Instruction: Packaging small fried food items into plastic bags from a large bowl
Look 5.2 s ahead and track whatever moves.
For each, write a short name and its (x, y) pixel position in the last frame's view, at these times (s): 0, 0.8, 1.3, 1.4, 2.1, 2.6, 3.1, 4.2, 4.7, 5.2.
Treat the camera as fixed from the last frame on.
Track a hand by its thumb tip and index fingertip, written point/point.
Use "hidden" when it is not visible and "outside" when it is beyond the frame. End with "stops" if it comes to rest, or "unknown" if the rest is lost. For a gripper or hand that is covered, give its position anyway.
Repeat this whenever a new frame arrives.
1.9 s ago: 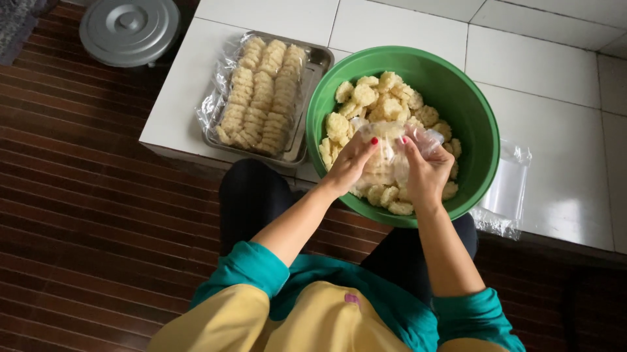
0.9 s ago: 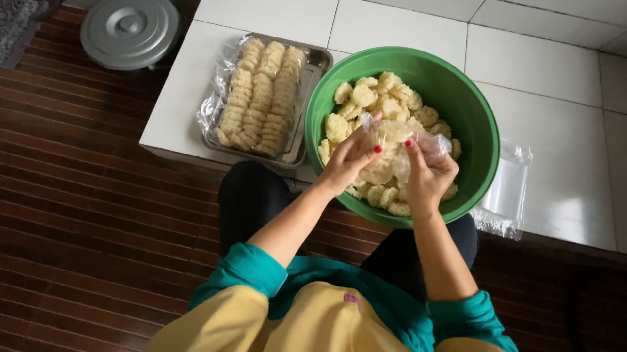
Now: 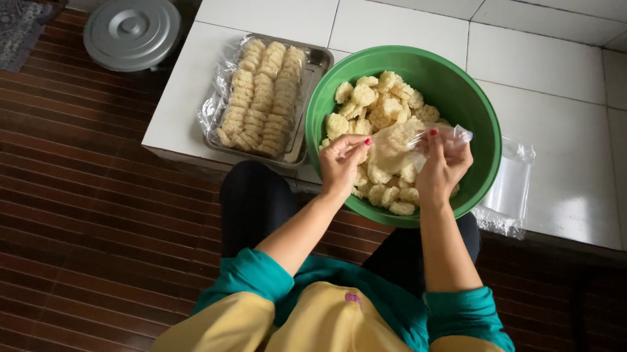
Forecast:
clear plastic bag of crackers: (400, 146) (398, 150) (397, 150) (393, 152) (396, 154) (392, 158) (391, 158) (384, 124) stops
left hand: (370, 141)/(369, 137) (405, 166)/(398, 128) (395, 168)/(394, 142) (399, 166)/(398, 136) (386, 170)/(382, 143) (412, 159)/(390, 161) (377, 128)/(378, 126) (347, 114)/(362, 119) (346, 116)/(354, 123) (346, 126)/(353, 124)
right hand: (432, 126)/(433, 136) (422, 137)/(425, 146) (410, 143)/(416, 150) (404, 146)/(412, 155) (399, 144)/(405, 150) (409, 144)/(407, 149) (442, 124)/(420, 127) (411, 175)/(403, 161) (412, 183)/(410, 166) (450, 181)/(459, 164)

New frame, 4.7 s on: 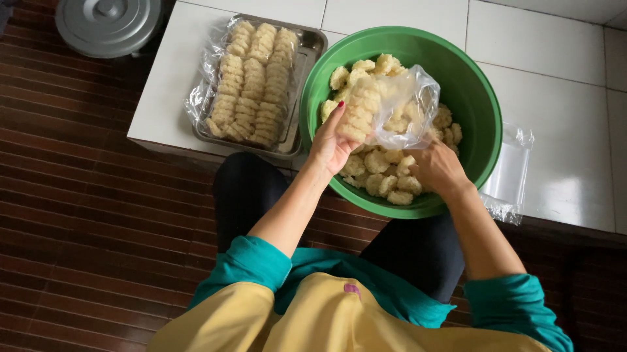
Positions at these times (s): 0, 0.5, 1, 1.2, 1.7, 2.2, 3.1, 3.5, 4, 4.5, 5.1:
clear plastic bag of crackers: (382, 110) (384, 114) (379, 114) (376, 112) (381, 114) (377, 115) (369, 112) (360, 113) (349, 115) stops
round pale rice cracker: hidden (443, 156) (416, 153) (402, 144) (401, 139) hidden hidden hidden hidden hidden hidden
left hand: (343, 101)/(351, 108) (343, 112)/(350, 109) (342, 106)/(349, 104) (339, 106)/(347, 103) (345, 106)/(353, 105) (345, 106)/(349, 106) (335, 102)/(353, 98) (319, 104)/(356, 102) (306, 106)/(343, 98) (307, 112)/(344, 103) (305, 112)/(340, 102)
right hand: (411, 170)/(409, 152) (451, 169)/(461, 151) (409, 151)/(413, 154) (400, 148)/(397, 151) (412, 145)/(416, 141) (396, 145)/(411, 156) (380, 154)/(375, 150) (356, 160)/(355, 156) (422, 161)/(406, 161) (407, 158)/(400, 150) (410, 163)/(413, 149)

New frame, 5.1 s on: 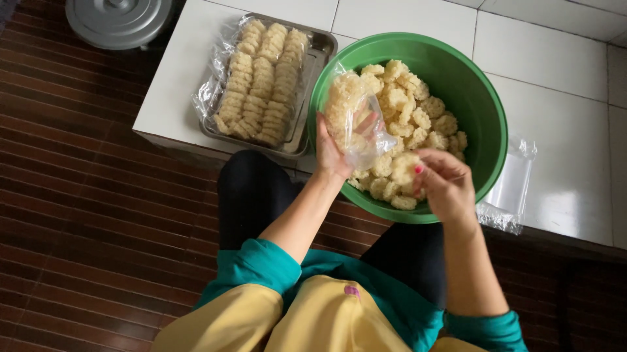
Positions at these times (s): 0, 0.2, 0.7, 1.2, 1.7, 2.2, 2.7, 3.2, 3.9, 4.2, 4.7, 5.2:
round pale rice cracker: (406, 169) (387, 168) (361, 146) (352, 142) (350, 136) (350, 139) (350, 139) hidden hidden hidden hidden hidden
round pale rice cracker: hidden hidden hidden hidden hidden hidden (380, 181) (366, 151) (359, 140) hidden hidden hidden
left hand: (310, 110)/(346, 102) (307, 110)/(347, 102) (308, 113)/(361, 113) (321, 109)/(358, 111) (312, 102)/(347, 97) (318, 104)/(347, 100) (321, 110)/(349, 110) (328, 112)/(367, 119) (339, 115)/(357, 107) (344, 116)/(361, 108) (334, 117)/(354, 106) (329, 112)/(350, 99)
right hand: (414, 165)/(417, 152) (393, 169)/(401, 155) (377, 161)/(383, 155) (363, 166)/(364, 162) (395, 170)/(391, 158) (389, 170)/(395, 168) (397, 187)/(404, 183) (380, 173)/(391, 166) (360, 165)/(359, 164) (360, 171)/(359, 148) (392, 173)/(374, 168) (399, 147)/(390, 138)

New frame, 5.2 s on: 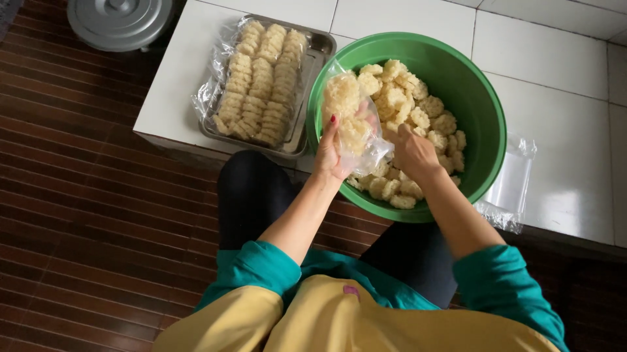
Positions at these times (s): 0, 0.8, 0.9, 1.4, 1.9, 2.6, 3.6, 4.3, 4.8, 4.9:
clear plastic bag of crackers: (351, 119) (352, 120) (353, 121) (360, 122) (360, 122) (362, 124) (363, 121) (359, 126) stops
round pale rice cracker: hidden (386, 180) (380, 177) (390, 157) (388, 146) hidden hidden hidden hidden hidden
left hand: (330, 112)/(351, 99) (337, 119)/(353, 103) (337, 123)/(354, 109) (345, 125)/(352, 109) (348, 123)/(349, 108) (358, 123)/(357, 109) (346, 120)/(356, 117) (342, 115)/(350, 110) stops
right hand: (400, 147)/(391, 138) (398, 178)/(405, 173) (399, 171)/(403, 168) (406, 165)/(407, 162) (387, 163)/(406, 154) (393, 149)/(403, 146) (404, 138)/(405, 151) (397, 189)/(388, 181) (401, 193)/(397, 179) (406, 192)/(405, 179)

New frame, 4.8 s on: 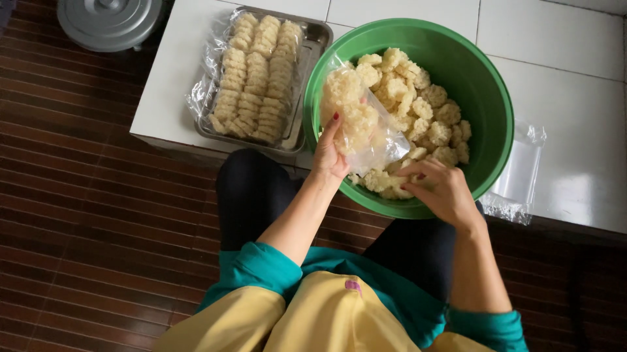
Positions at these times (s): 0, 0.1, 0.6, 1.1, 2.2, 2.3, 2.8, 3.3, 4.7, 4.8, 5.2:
clear plastic bag of crackers: (358, 117) (357, 116) (358, 118) (359, 118) (362, 117) (364, 116) (365, 119) (366, 120) (368, 121) (370, 121) (374, 118)
round pale rice cracker: (400, 182) (400, 178) (383, 175) (394, 151) (390, 144) hidden hidden hidden hidden hidden hidden
left hand: (337, 108)/(347, 102) (336, 109)/(347, 104) (341, 116)/(345, 106) (346, 121)/(345, 108) (351, 119)/(351, 106) (351, 119)/(352, 106) (355, 123)/(351, 106) (361, 122)/(357, 104) (355, 119)/(359, 110) (355, 122)/(356, 110) (366, 120)/(357, 100)
right hand: (402, 186)/(397, 172) (407, 185)/(406, 172) (403, 180)/(408, 170) (406, 168)/(410, 156) (400, 147)/(408, 150) (413, 143)/(414, 145) (415, 148)/(415, 148) (409, 143)/(410, 141) (405, 145)/(405, 138) (407, 143)/(411, 134) (410, 130)/(413, 127)

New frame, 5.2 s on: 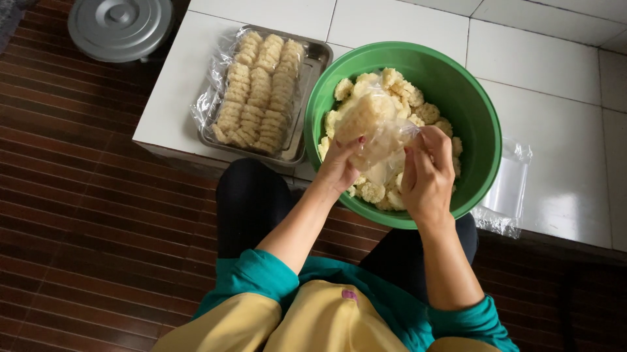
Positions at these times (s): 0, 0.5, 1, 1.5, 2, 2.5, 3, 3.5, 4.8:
clear plastic bag of crackers: (374, 132) (373, 133) (372, 131) (376, 132) (380, 133) (392, 132) (433, 147) (418, 153) (403, 145)
left hand: (366, 134)/(357, 115) (358, 131)/(357, 119) (358, 133)/(353, 120) (363, 135)/(351, 122) (368, 126)/(360, 119) (366, 125)/(375, 130) (371, 141)/(364, 149) (388, 153)/(401, 124) (378, 148)/(376, 116)
right hand: (409, 143)/(411, 141) (405, 142)/(405, 140) (410, 143)/(414, 145) (416, 140)/(416, 152) (400, 137)/(411, 131) (436, 115)/(423, 112) (475, 99)/(451, 109) (485, 103)/(470, 110) (474, 110)/(469, 103)

